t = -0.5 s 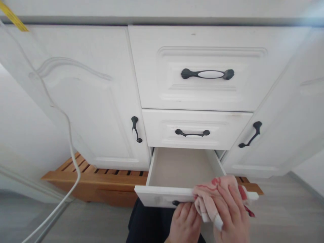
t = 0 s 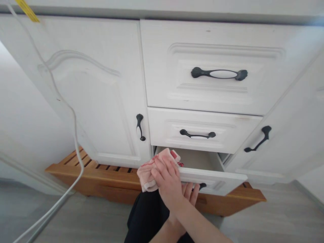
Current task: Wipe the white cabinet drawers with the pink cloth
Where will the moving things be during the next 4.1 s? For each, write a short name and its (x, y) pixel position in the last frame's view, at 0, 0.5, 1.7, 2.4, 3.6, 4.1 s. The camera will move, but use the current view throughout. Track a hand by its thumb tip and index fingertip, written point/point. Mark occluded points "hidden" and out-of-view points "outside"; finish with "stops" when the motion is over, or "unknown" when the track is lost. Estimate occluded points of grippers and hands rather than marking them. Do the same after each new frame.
pink cloth: (177, 178) (149, 163) (219, 168) (153, 153) (171, 159) (153, 164)
white drawer with black handle: (195, 182) (188, 168) (190, 161) stops
left hand: (196, 196)/(199, 185) (195, 190)/(196, 177) (171, 222)/(173, 206) stops

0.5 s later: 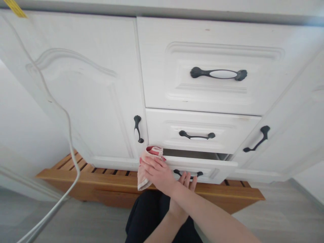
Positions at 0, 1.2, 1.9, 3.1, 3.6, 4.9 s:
pink cloth: (148, 165) (218, 168) (152, 155) (170, 160) (151, 166) (207, 170)
white drawer with black handle: (188, 170) (190, 162) stops
left hand: (195, 191)/(196, 178) (171, 225)/(173, 208) (172, 225)/(173, 208) (173, 225)/(174, 208) (171, 223)/(172, 208) (170, 221)/(172, 207)
right hand: (146, 176)/(142, 171) (223, 172)/(218, 168) (153, 162)/(146, 155) (177, 164)/(172, 153) (158, 164)/(151, 157) (211, 169)/(206, 163)

